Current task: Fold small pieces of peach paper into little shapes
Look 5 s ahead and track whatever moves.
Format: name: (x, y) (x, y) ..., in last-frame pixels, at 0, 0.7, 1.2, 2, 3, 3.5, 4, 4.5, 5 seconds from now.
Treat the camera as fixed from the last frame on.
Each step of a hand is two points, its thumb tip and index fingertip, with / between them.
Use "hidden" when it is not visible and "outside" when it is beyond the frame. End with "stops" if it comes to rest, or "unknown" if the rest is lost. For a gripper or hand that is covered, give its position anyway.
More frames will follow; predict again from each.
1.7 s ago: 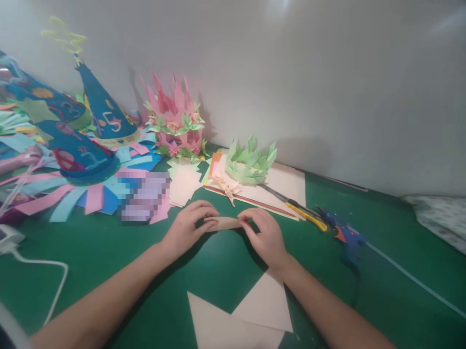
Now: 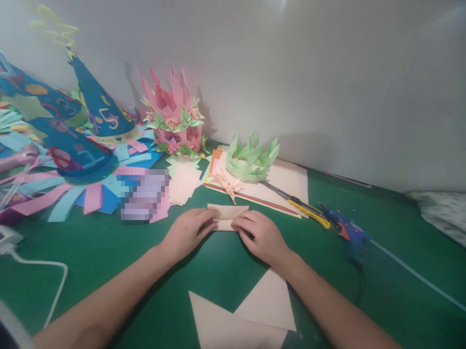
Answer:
left hand: (215, 223)/(219, 221) (213, 221)/(217, 220) (215, 221)/(217, 221) (213, 220)/(212, 221) (217, 234)/(223, 235) (217, 246)/(228, 235) (222, 243)/(230, 236) (219, 245)/(233, 231) (222, 243)/(232, 234)
right hand: (240, 226)/(233, 229) (240, 229)/(231, 227) (241, 230)/(232, 228) (241, 231)/(236, 230) (241, 231)/(237, 230) (241, 232)/(236, 229) (242, 232)/(236, 231) (243, 234)/(240, 235) (248, 232)/(241, 234)

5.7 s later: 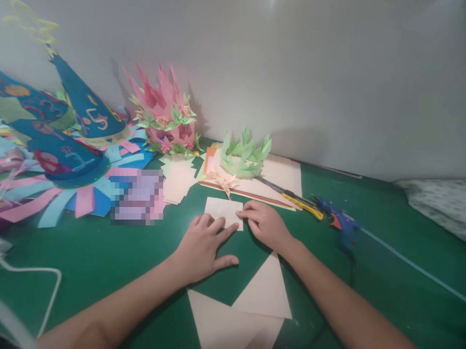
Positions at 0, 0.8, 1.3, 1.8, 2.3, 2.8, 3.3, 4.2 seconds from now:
left hand: (239, 262)/(238, 227) (241, 270)/(241, 229) (240, 268)/(239, 226) (238, 265)/(229, 230) (236, 263)/(228, 230) (230, 252)/(227, 232) (219, 238)/(225, 230) (221, 242)/(226, 231)
right hand: (249, 216)/(236, 216) (248, 216)/(236, 218) (247, 216)/(237, 218) (232, 217)/(227, 198) (232, 219)/(224, 214) (227, 223)/(222, 221) (227, 218)/(226, 225) (229, 225)/(221, 223)

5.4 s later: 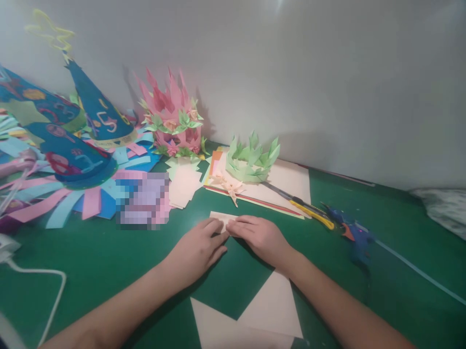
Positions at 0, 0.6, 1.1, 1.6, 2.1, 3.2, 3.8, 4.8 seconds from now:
small folded peach paper: (226, 224) (225, 224) (219, 222) (229, 225) (230, 227) (224, 239) (223, 243) (223, 251)
left hand: (225, 247)/(230, 240) (226, 248)/(230, 238) (231, 254)/(233, 234) (228, 250)/(229, 242) (223, 237)/(229, 239) (222, 221)/(216, 213) (221, 225)/(216, 233) (221, 223)/(220, 223)
right hand: (237, 234)/(226, 228) (237, 232)/(225, 227) (226, 224)/(214, 218) (250, 222)/(241, 223) (236, 226)/(229, 214) (222, 227)/(218, 233) (220, 232)/(219, 239) (217, 238)/(237, 245)

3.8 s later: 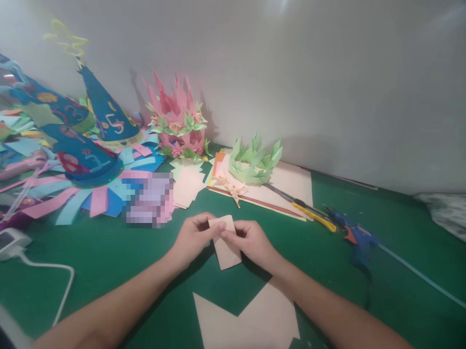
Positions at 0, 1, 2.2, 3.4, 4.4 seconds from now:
small folded peach paper: (226, 242) (226, 250) (215, 240) (224, 237) (227, 224)
left hand: (225, 224)/(219, 232) (224, 222)/(223, 223) (224, 221)/(219, 210) (225, 229)/(228, 219) (224, 223)/(223, 222)
right hand: (223, 231)/(222, 239) (220, 237)/(240, 245) (234, 241)/(220, 231) (228, 242)/(219, 243) (227, 238)/(236, 212)

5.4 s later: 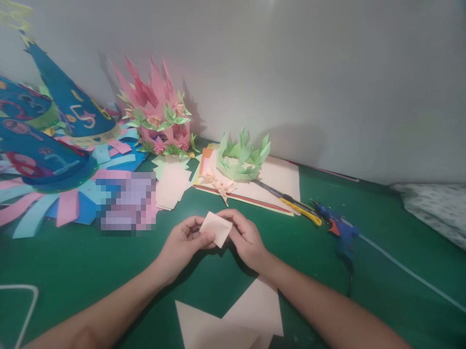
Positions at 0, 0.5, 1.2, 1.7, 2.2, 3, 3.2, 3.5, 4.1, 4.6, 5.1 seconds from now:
small folded peach paper: (216, 229) (216, 233) (211, 231) (213, 229) (215, 238) (206, 230) (205, 231) (204, 234) (203, 237) (201, 240) (204, 243)
left hand: (216, 232)/(212, 227) (213, 232)/(211, 237) (205, 225)/(203, 231) (202, 232)/(209, 233) (212, 251)/(219, 249) (204, 221)/(201, 225) (204, 220)/(201, 223) (205, 222)/(203, 223) (205, 223)/(201, 229) (209, 227)/(208, 231) (211, 230)/(211, 238)
right hand: (226, 224)/(216, 219) (220, 225)/(219, 224) (217, 231)/(221, 232) (225, 223)/(221, 219) (222, 229)/(222, 227) (216, 228)/(215, 228) (214, 229)/(215, 232) (213, 231)/(216, 236) (212, 236)/(218, 241) (210, 243)/(222, 253) (209, 247)/(230, 252)

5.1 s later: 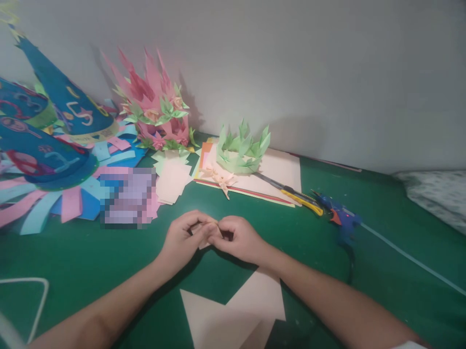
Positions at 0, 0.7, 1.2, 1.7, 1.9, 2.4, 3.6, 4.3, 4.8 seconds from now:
small folded peach paper: (206, 235) (220, 209) (217, 211) (217, 212) (216, 213) (215, 213) (220, 211) (220, 205) (217, 209)
left hand: (213, 222)/(213, 230) (212, 222)/(208, 224) (214, 223)/(205, 228) (215, 221)/(209, 214) (216, 222)/(213, 220) (214, 223)/(210, 221) (210, 218)/(203, 215) (209, 216)/(209, 212) (210, 215)/(214, 211)
right hand: (212, 238)/(232, 243) (221, 216)/(224, 225) (219, 217)/(222, 228) (217, 219)/(220, 227) (217, 220)/(220, 229) (216, 223)/(218, 228) (222, 216)/(231, 221) (228, 212)/(231, 209) (229, 216)/(225, 218)

